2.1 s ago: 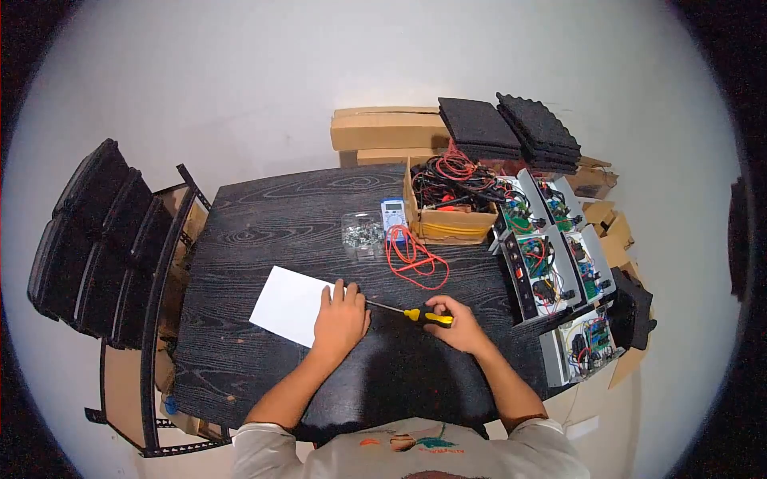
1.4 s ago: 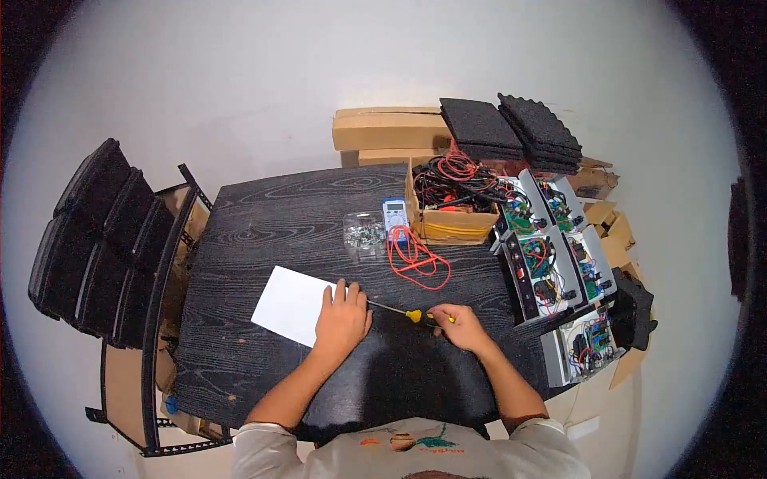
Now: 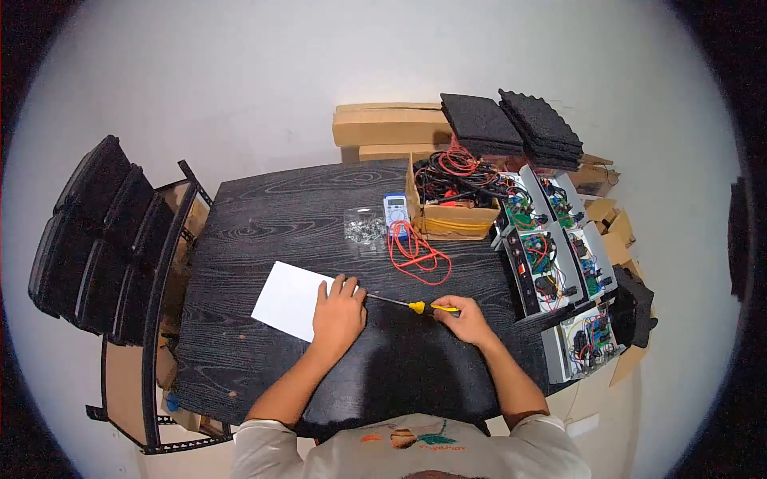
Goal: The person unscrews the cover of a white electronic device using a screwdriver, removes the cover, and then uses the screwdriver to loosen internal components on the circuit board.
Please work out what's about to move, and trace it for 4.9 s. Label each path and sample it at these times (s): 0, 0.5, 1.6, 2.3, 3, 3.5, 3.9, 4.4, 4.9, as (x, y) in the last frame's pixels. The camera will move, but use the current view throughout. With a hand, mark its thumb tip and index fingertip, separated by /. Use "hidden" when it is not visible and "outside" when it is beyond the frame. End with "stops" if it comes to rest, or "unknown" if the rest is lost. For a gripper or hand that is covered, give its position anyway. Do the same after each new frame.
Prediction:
yellow and black screwdriver: (419, 307) (419, 307) (452, 272) stops
left hand: (360, 307)/(361, 290) (360, 305)/(361, 292) (369, 257)/(361, 253) (382, 265)/(379, 249) (370, 245)/(371, 243) (362, 226)/(358, 222) (411, 306)/(409, 296) (376, 228)/(375, 221) (309, 285)/(302, 266)
right hand: (433, 314)/(432, 306) (433, 314)/(432, 307) (463, 285)/(467, 275) (459, 289)/(464, 277) (457, 290)/(462, 278) (458, 290)/(462, 279) (456, 291)/(459, 279) (455, 291)/(459, 279) (445, 298)/(446, 280)

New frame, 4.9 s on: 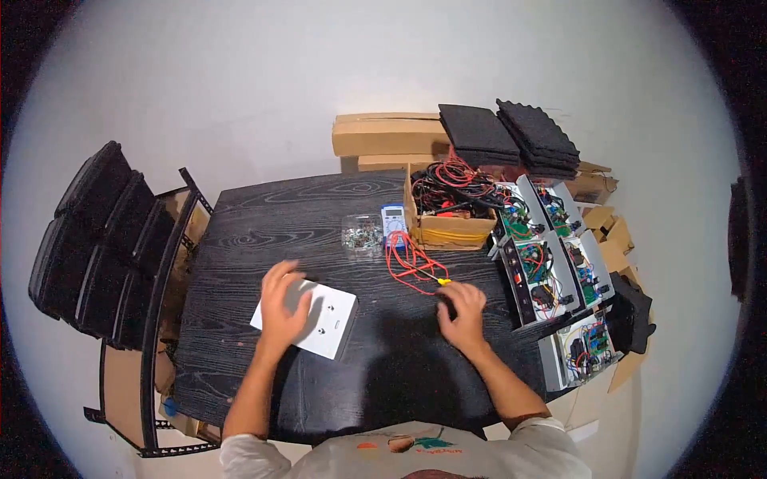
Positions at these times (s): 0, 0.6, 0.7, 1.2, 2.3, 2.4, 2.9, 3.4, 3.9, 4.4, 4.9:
white metal device cover: (306, 314) (303, 312) (307, 314) (343, 317) (384, 332) (385, 333) (390, 346) (390, 346) (391, 344) (392, 336) (393, 335)
left hand: (307, 294)/(300, 275) (279, 340)/(268, 325) (273, 328)/(270, 312) (314, 287)/(321, 285) (348, 385)/(329, 310) (350, 379)/(329, 307) (349, 383)/(343, 313) (349, 386)/(347, 319) (349, 386)/(350, 321) (344, 381)/(341, 318) (341, 355)/(341, 320)
right hand: (441, 307)/(443, 290) (354, 315)/(349, 297) (359, 328)/(353, 308) (369, 410)/(363, 367) (417, 317)/(416, 285) (414, 318)/(413, 287) (377, 369)/(375, 310) (361, 364)/(356, 315) (361, 360)/(358, 317) (362, 348)/(360, 314) (391, 316)/(380, 289)

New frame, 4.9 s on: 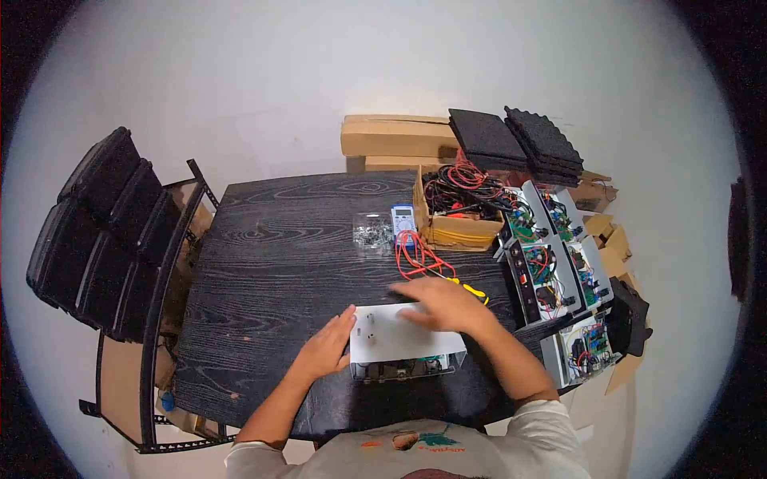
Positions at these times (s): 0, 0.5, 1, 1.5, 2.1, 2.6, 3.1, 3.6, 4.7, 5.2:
white metal device cover: (404, 332) (406, 331) (401, 309) (343, 264) (336, 268) (331, 267) (330, 254) stops
device chassis with circuit board: (405, 365) (405, 365) (405, 365) (405, 365) (405, 365) (405, 365) (405, 365) (405, 365) (401, 341) (395, 324)
left hand: (351, 351)/(352, 316) (354, 345)/(349, 310) (346, 328)/(331, 287) (300, 290)/(298, 277) (307, 305)/(291, 265) (294, 302)/(288, 264) (287, 284)/(285, 267) (293, 283)/(283, 262) (359, 317)/(356, 312) (375, 302)/(377, 298)
right hand: (405, 311)/(394, 285) (454, 354)/(454, 309) (452, 328)/(454, 288) (391, 285)/(390, 252) (379, 292)/(375, 255) (377, 292)/(369, 253) (372, 270)/(375, 245) (370, 275)/(375, 245) (404, 384)/(385, 332) (398, 370)/(390, 305)

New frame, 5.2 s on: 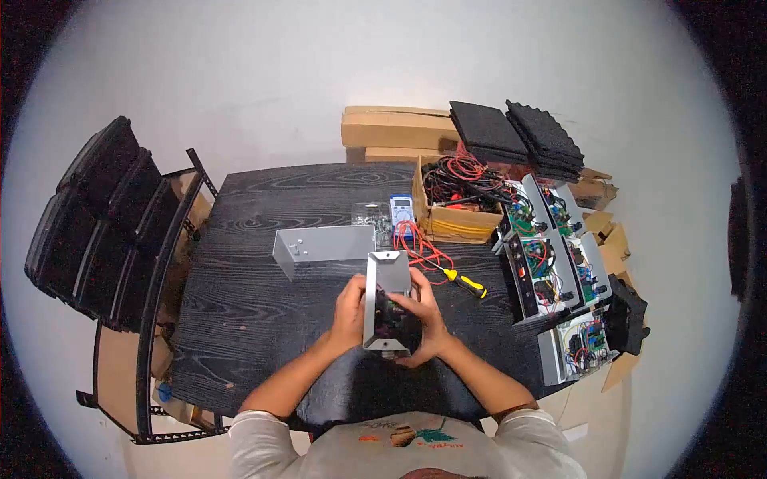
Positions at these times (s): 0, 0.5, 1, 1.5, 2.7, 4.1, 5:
device chassis with circuit board: (389, 305) (398, 301) (407, 304) stops
left hand: (372, 291)/(374, 287) (386, 293)/(384, 288) (385, 297)/(387, 293) (388, 296)/(385, 292) (389, 295)/(385, 293) (375, 288)/(372, 287) (384, 327)/(387, 314)
right hand: (394, 361)/(387, 294) (398, 350)/(396, 289) (404, 354)/(404, 291) stops

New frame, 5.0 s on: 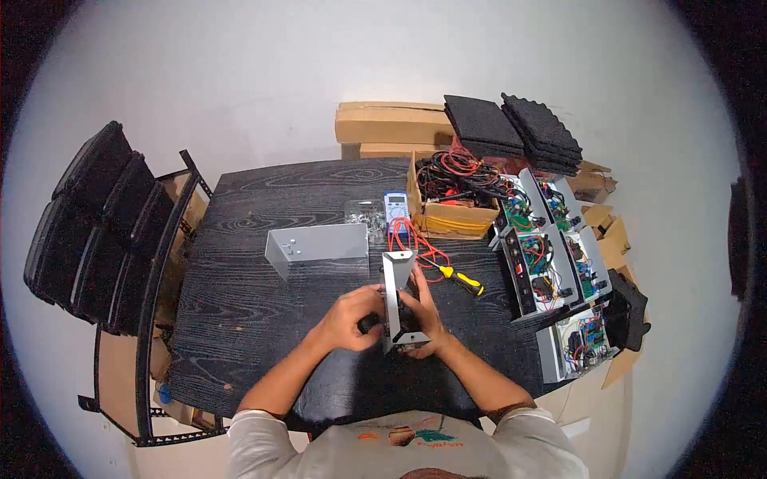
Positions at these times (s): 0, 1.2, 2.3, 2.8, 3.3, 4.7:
right hand: (401, 351)/(398, 291) (400, 352)/(396, 293) (398, 349)/(394, 310) (398, 350)/(389, 316) stops

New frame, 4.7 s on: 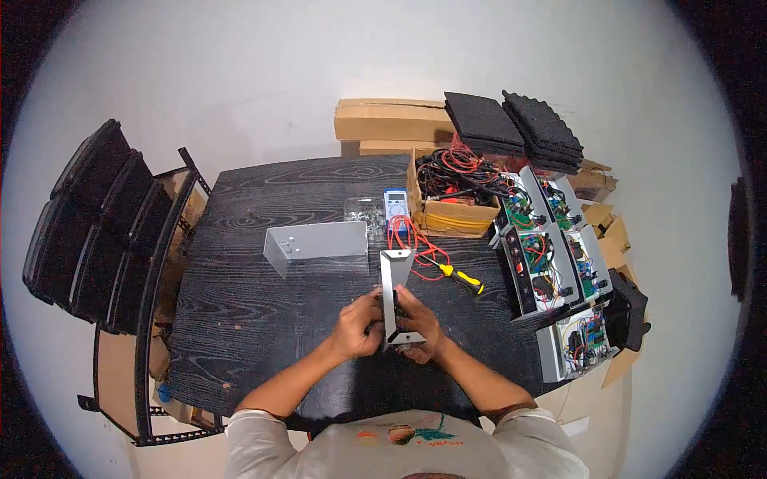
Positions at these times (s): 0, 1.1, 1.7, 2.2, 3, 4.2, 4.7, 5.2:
left hand: (378, 319)/(381, 316) (342, 295)/(343, 288) (348, 302)/(349, 299) (342, 283)/(347, 280) (352, 285)/(354, 278) (371, 306)/(373, 294) (373, 300)/(369, 297) (339, 281)/(339, 265)
right hand: (399, 349)/(389, 317) (398, 352)/(408, 282) (410, 345)/(391, 287) (397, 344)/(388, 297) (387, 302)/(390, 302) (387, 299)/(385, 291) (379, 302)/(377, 294) (399, 223)/(396, 220)

